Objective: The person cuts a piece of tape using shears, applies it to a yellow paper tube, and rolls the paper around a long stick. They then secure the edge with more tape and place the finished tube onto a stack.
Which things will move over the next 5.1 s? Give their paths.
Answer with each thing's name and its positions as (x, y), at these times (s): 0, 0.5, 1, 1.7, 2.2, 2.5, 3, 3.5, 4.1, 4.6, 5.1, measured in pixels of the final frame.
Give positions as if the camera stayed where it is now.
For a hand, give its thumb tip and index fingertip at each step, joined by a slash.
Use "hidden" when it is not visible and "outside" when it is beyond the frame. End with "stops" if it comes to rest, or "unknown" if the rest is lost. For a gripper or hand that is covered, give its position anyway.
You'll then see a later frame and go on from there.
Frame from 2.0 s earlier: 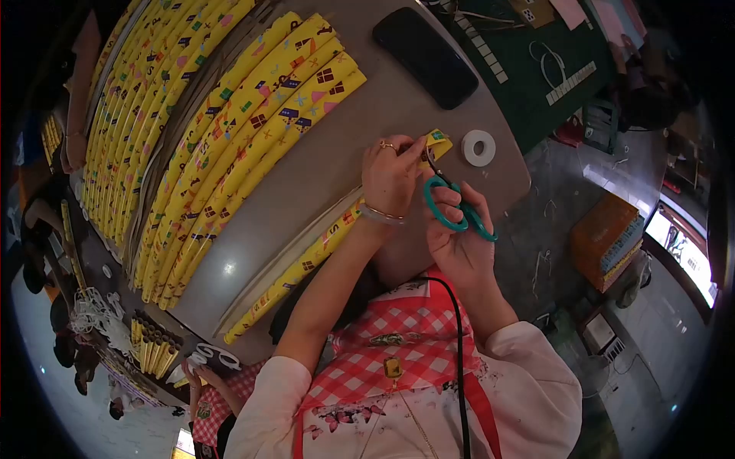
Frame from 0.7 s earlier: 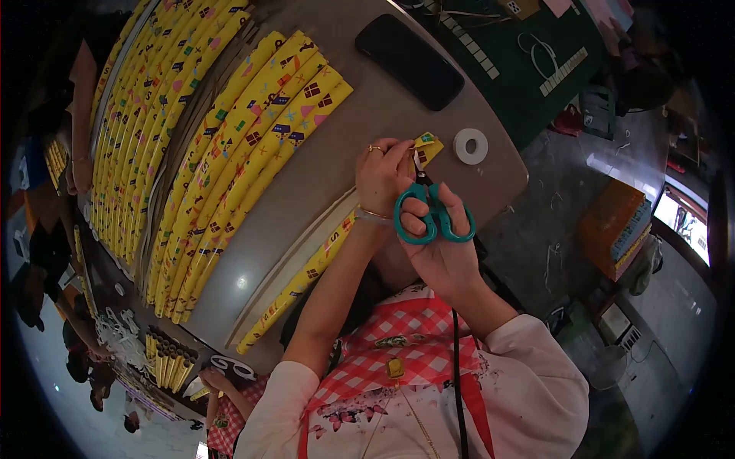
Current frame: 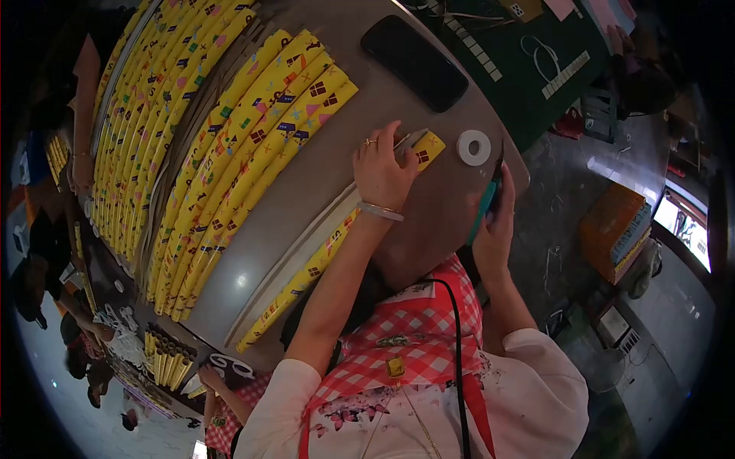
teal-handled scissors: (483, 209) (452, 209) (445, 211) stops
right hand: (473, 194)/(502, 163) (461, 228)/(448, 203) (418, 125)/(412, 118) (404, 118)/(401, 113) (406, 124)/(400, 119) (406, 124)/(399, 119) (405, 125)/(398, 120) (421, 124)/(416, 110) (407, 125)/(403, 116) (405, 123)/(403, 112) (406, 121)/(404, 109)

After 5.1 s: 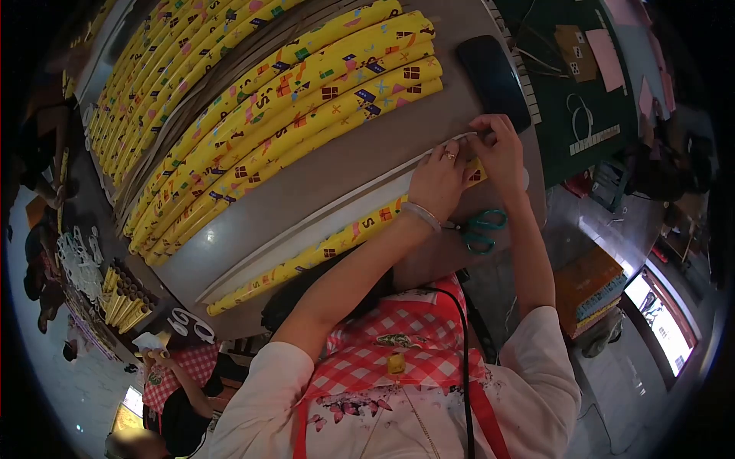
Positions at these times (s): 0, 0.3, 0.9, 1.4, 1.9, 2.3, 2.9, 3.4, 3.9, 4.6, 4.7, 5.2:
yellow patterned paper tube: (346, 234) (345, 234) (346, 234) (346, 235) (345, 235) (344, 236) (345, 234) (343, 236) (315, 251) (314, 257) (312, 254) (294, 257)
left hand: (469, 170)/(463, 145) (470, 170)/(464, 145) (469, 171)/(463, 142) (471, 173)/(464, 143) (473, 174)/(464, 147) (478, 174)/(463, 141) (478, 174)/(464, 143) (470, 164)/(461, 141) (428, 214)/(421, 191) (262, 284)/(267, 278) (262, 274)/(273, 268) (260, 258)/(265, 253)
right hand: (475, 138)/(478, 126) (480, 136)/(482, 128) (486, 136)/(487, 126) (480, 136)/(484, 128) (476, 134)/(476, 127) (475, 132)/(472, 124) (494, 125)/(496, 119) (476, 200)/(469, 188) (468, 190)/(461, 177) (498, 160)/(491, 167) (492, 155)/(480, 166) (504, 184)/(487, 186)

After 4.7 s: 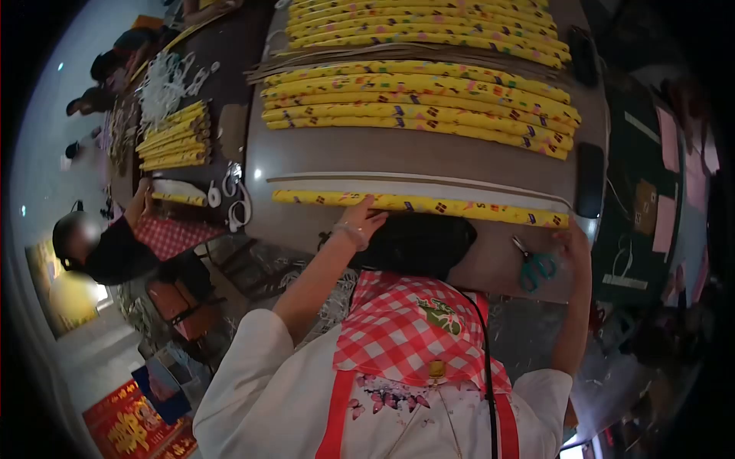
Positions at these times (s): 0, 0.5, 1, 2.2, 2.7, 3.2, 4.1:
yellow patterned paper tube: (423, 204) (404, 199) (397, 192) (351, 223) (369, 196) (377, 194) (409, 193)
left hand: (369, 193)/(374, 198) (367, 185)/(367, 188) (295, 164)/(306, 163) (244, 162)/(255, 159) (273, 168)/(297, 163) (290, 170)/(313, 160) (355, 168)/(373, 166)
right hand: (572, 215)/(559, 222) (578, 225)/(565, 226) (569, 226)/(563, 220) (488, 265)/(470, 254) (534, 231)/(512, 232) (538, 224)/(519, 231) (433, 205)/(428, 191)

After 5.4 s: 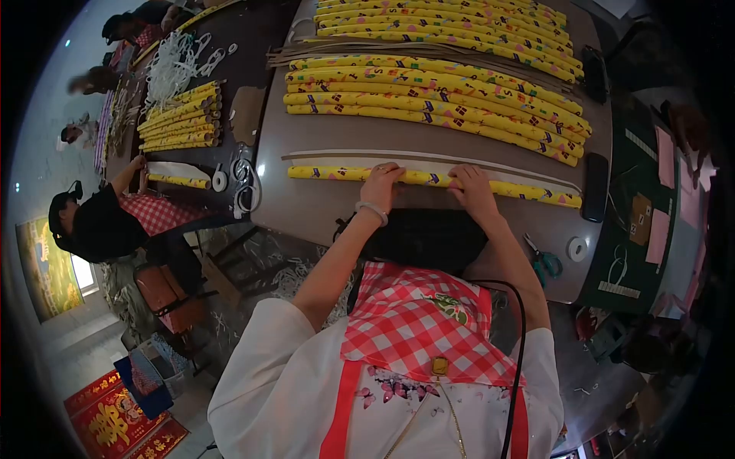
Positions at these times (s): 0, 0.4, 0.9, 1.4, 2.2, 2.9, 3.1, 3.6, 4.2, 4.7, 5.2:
yellow patterned paper tube: (431, 178) (428, 176) (443, 175) (455, 177) (439, 172) (422, 169) (422, 169) (422, 168) (424, 167) (425, 165) (434, 164)
left hand: (399, 188)/(403, 171) (396, 181)/(403, 166) (399, 180)/(409, 165) (397, 177)/(399, 162) (397, 174)/(401, 162) (398, 170)/(393, 158) (398, 170)/(392, 163) (399, 169)/(393, 160) (398, 162)/(394, 158) (397, 158)/(391, 148) (397, 154)/(389, 153)
right hand: (452, 190)/(452, 175) (452, 188)/(453, 172) (453, 185)/(457, 174) (455, 187)/(460, 174) (457, 186)/(458, 170) (457, 182)/(456, 166) (457, 182)/(456, 165) (457, 178)/(458, 165) (459, 178)/(460, 164) (461, 177)/(460, 161) (461, 171)/(465, 162)

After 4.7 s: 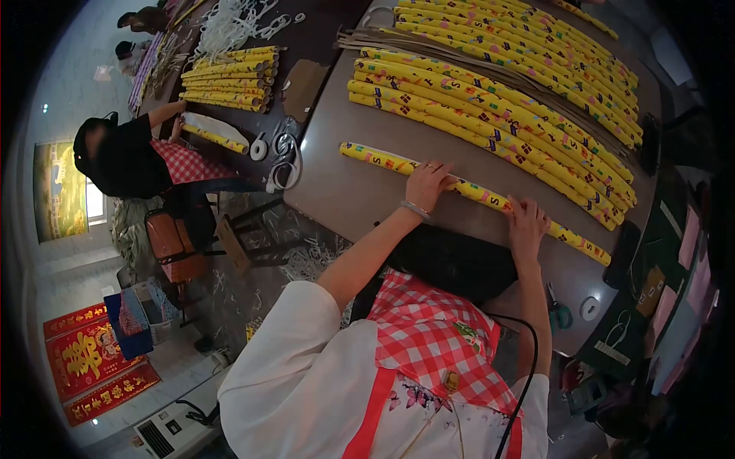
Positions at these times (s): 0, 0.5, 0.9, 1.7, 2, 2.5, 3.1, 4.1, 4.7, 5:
yellow patterned paper tube: (479, 193) (487, 195) (502, 209) (523, 218) (517, 218) (517, 216) (511, 199) (569, 282) (580, 282) (663, 280)
left hand: (453, 178)/(450, 167) (454, 174)/(446, 171) (446, 179)/(440, 177) (459, 203)/(475, 189) (458, 202)/(473, 190) (459, 201)/(473, 188) (470, 192)/(472, 180) (541, 260)/(544, 245) (562, 299)/(551, 285) (641, 315)/(633, 293)
right hand: (509, 214)/(512, 199) (511, 209)/(517, 201) (510, 217)/(511, 209) (508, 216)/(515, 212) (513, 217)/(518, 212) (518, 218)/(521, 212) (593, 261)/(597, 261) (623, 297)/(619, 292) (650, 369)/(663, 362) unknown

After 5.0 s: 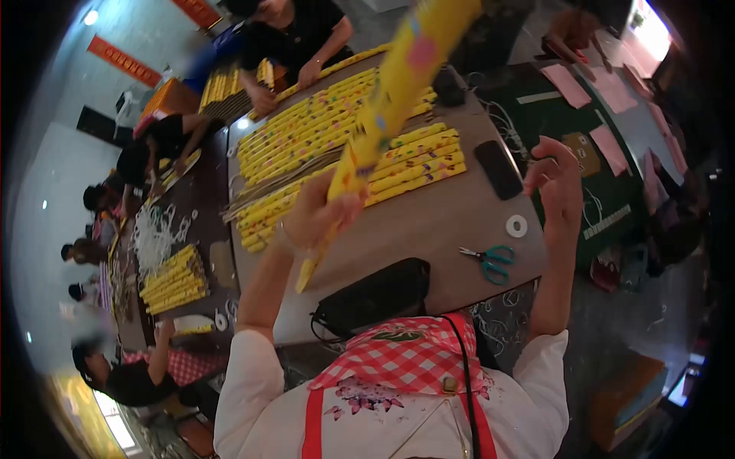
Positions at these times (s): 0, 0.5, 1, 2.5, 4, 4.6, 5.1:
yellow patterned paper tube: (356, 166) (211, 188) (229, 201) (263, 225) (359, 250) (370, 245) (376, 243)
left hand: (355, 197)/(362, 194) (183, 207)/(228, 169) (211, 239)/(251, 182) (206, 216)/(218, 218) (338, 260)/(336, 252) stops
right hand: (548, 183)/(542, 141) (420, 211)/(416, 202) (379, 242)/(372, 223) (375, 227)/(372, 209) (412, 238)/(408, 229) (356, 274)/(349, 254) (409, 262)/(401, 241)

